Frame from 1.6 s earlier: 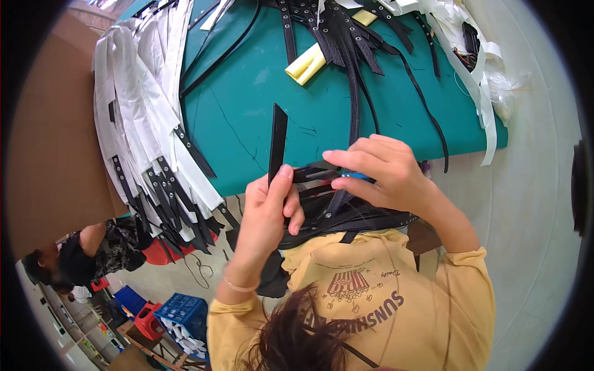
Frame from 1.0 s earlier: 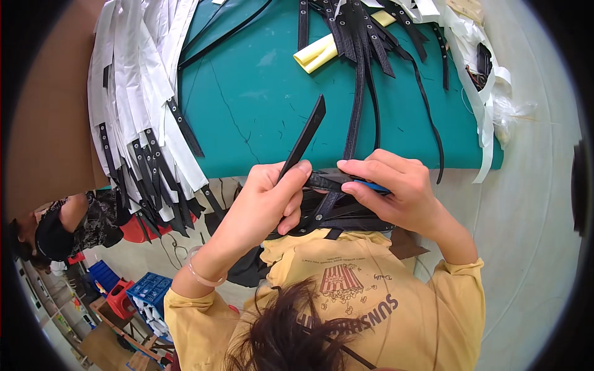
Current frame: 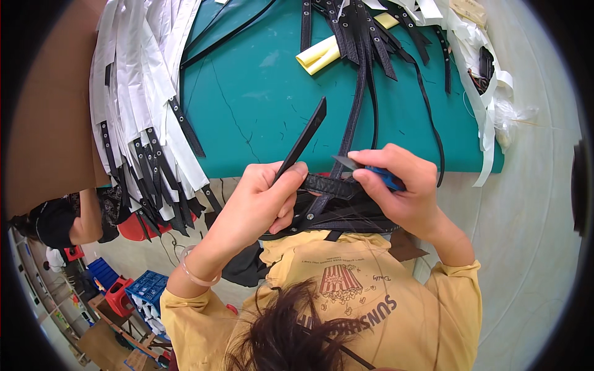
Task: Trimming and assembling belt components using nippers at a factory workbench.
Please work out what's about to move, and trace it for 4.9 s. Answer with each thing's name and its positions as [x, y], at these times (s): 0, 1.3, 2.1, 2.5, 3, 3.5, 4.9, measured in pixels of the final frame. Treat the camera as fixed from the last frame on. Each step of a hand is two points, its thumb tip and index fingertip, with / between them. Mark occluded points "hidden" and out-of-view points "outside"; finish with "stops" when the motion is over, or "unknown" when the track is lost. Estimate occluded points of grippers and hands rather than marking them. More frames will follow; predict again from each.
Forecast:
blue-handled thread nippers: [369, 171] [362, 133] [497, 199] [536, 234] [282, 229] [340, 181] [320, 186]
black belt strap with eyelets: [318, 206] [322, 191] [418, 191] [327, 246] [300, 277] [323, 274] [285, 179]
black belt strap with eyelets: [302, 141] [171, 127] [259, 106] stops
left hand: [306, 167]/[295, 192] [182, 153]/[236, 128] [253, 114]/[261, 134] [178, 175]/[186, 170] [197, 207]/[212, 212] [305, 223]/[306, 199] [273, 188]/[289, 173]
right hand: [355, 181]/[353, 163] [339, 118]/[326, 124] [523, 185]/[511, 192] [544, 210]/[545, 205] [266, 230]/[242, 217] [302, 169]/[292, 170] [310, 190]/[318, 163]

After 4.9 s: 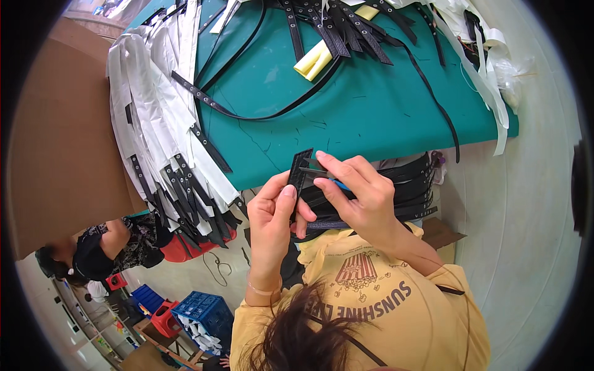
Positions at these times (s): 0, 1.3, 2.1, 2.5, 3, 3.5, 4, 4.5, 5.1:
blue-handled thread nippers: [329, 177] [366, 156] [351, 180] [330, 195] [326, 205] [331, 208] [324, 210] [322, 213] [345, 164]
black belt strap with eyelets: [299, 176] [311, 176] [311, 186] [297, 209] [297, 215] [299, 221] [294, 221] [295, 224] [292, 217]
left hand: [289, 186]/[303, 171] [301, 187]/[301, 162] [304, 191]/[318, 196] [286, 205]/[303, 207] [287, 211]/[301, 216] [288, 212]/[300, 222] stops
right hand: [323, 183]/[323, 157] [331, 150]/[347, 171] [318, 168]/[326, 171] [326, 208]/[325, 184] [326, 213]/[323, 197] [327, 216]/[324, 201] [325, 217]/[320, 200] [322, 220]/[317, 203] [348, 168]/[340, 157]

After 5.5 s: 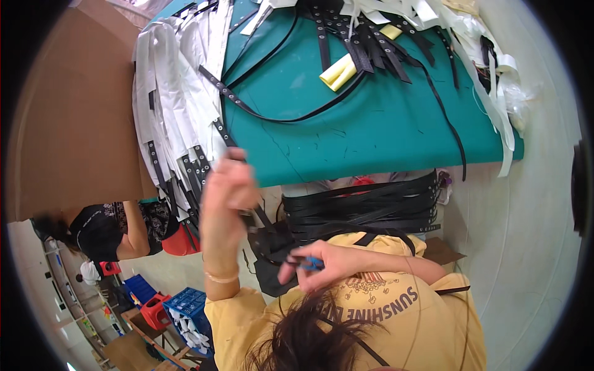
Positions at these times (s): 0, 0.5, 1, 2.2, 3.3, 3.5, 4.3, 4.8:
blue-handled thread nippers: [307, 263] [328, 274] [474, 150] [462, 196] [363, 256] [358, 261] [469, 168] [535, 187]
black belt strap with eyelets: [265, 223] [265, 282] [339, 224] hidden hidden hidden hidden hidden
black belt strap with eyelets: [292, 121] [292, 121] [292, 121] [342, 166] [370, 181] [363, 179] [420, 208] [350, 151]
left hand: [237, 165]/[242, 151] [81, 232]/[74, 230] [230, 236]/[232, 235] [208, 108]/[236, 97] [364, 155]/[384, 166] [361, 148]/[375, 146] [366, 248]/[374, 258] [218, 150]/[214, 168]
right hand: [304, 291]/[290, 279] [333, 304]/[321, 292] [461, 143]/[457, 146] [449, 188]/[461, 189] [348, 240]/[370, 233] [341, 246]/[367, 240] [474, 158]/[467, 160] [528, 174]/[528, 176]

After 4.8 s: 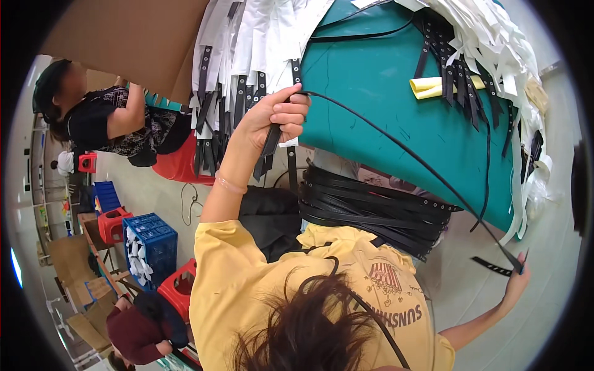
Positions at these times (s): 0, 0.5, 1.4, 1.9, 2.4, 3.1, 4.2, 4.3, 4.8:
blue-handled thread nippers: [522, 267] [483, 120] [470, 159] [499, 169] [485, 172] [436, 160] [434, 171] stops
black belt strap with eyelets: [413, 156] [360, 215] hidden hidden hidden hidden hidden hidden hidden
black belt strap with eyelets: hidden hidden [438, 164] [414, 239] [412, 265] [419, 243] [411, 235] stops
left hand: [298, 86]/[287, 100] [273, 190]/[268, 190] [393, 121]/[416, 128] [295, 146]/[312, 145] [358, 125]/[369, 146] [408, 156]/[415, 159] [405, 157]/[413, 154] [404, 158]/[413, 156] [400, 163]/[410, 158]
right hand: [522, 253]/[519, 256] [476, 112]/[482, 116] [483, 148]/[472, 139] [490, 150]/[480, 160] [480, 152]/[484, 149] [428, 157]/[435, 139] [428, 175]/[439, 165] [425, 176]/[437, 166] [423, 174]/[434, 168]

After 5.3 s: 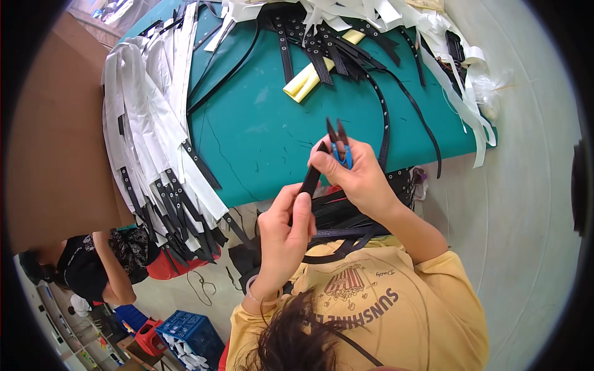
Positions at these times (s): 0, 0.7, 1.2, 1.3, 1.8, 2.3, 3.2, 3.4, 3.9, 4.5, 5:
blue-handled thread nippers: [340, 147] [327, 193] [337, 190] [329, 195] [329, 181] [332, 183] [320, 177] [331, 126] [327, 152] [353, 129] [349, 138]
black belt strap with eyelets: [342, 253] [336, 261] [336, 260] [335, 260] [337, 259] [339, 257] [341, 265] [347, 256] [351, 260] [354, 257] [355, 256]
left hand: [306, 194]/[314, 189] [292, 192]/[308, 178] [289, 196]/[306, 181] [288, 195]/[305, 181] [290, 200]/[306, 183] [290, 204]/[306, 186] [287, 207]/[295, 180] [290, 199]/[292, 191] [290, 182]/[304, 192] [291, 190]/[317, 206] [299, 190]/[322, 193]
right hand: [315, 157]/[316, 163] [329, 197]/[323, 172] [332, 196]/[327, 170] [330, 202]/[326, 176] [325, 195]/[324, 168] [326, 194]/[325, 172] [292, 188]/[295, 174] [303, 131]/[304, 152] [300, 155]/[302, 167] [331, 136]/[335, 160] [324, 152]/[327, 164]

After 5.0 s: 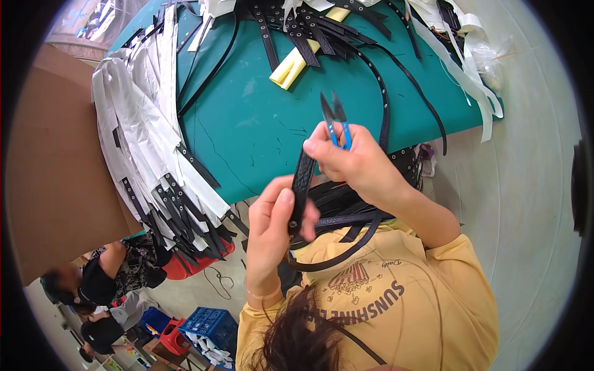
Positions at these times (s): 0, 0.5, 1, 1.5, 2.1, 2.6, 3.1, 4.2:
blue-handled thread nippers: [336, 123] [308, 172] [304, 173] [350, 124] [408, 178] [374, 80] [375, 48] [341, 142]
black belt strap with eyelets: [353, 251] [347, 252] [346, 252] [348, 253] [381, 215] [340, 211] [340, 215] hidden
left hand: [288, 185]/[314, 185] [284, 183]/[295, 168] [283, 186]/[294, 171] [269, 178]/[289, 163] [244, 235]/[235, 219] [212, 278]/[229, 282] [273, 240]/[274, 241] [282, 162]/[297, 137]
right hand: [309, 142]/[316, 154] [311, 184]/[305, 153] [311, 183]/[303, 156] [337, 128]/[321, 131] [373, 190]/[366, 201] [377, 81]/[382, 74] [362, 45]/[370, 49] [327, 153]/[323, 121]

